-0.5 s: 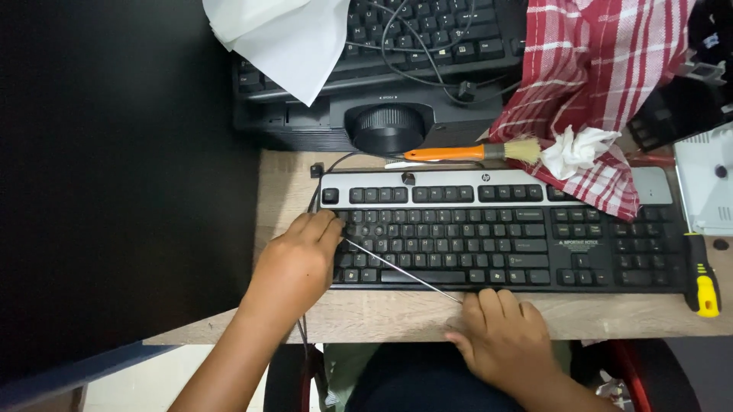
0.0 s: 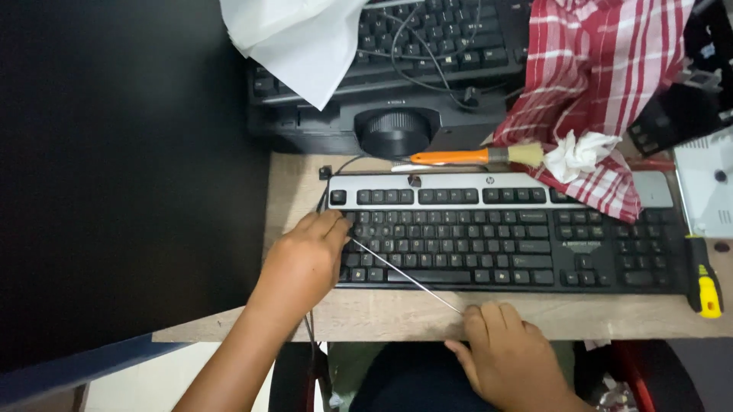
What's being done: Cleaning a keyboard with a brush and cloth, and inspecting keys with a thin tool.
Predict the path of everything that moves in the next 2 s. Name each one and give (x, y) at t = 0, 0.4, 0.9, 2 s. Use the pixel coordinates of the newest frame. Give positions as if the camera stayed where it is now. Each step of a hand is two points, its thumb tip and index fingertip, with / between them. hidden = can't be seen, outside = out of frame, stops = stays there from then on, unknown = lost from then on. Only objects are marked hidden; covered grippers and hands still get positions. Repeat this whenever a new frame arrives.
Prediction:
long thin metal tool: (408, 276) (408, 276) (400, 273) (418, 266)
left hand: (343, 240)/(347, 219) (342, 238)/(346, 222) (345, 238)/(347, 222) (327, 240)/(349, 224)
right hand: (447, 344)/(471, 315) (458, 330)/(462, 293) (450, 335)/(441, 297) (513, 321)/(486, 290)

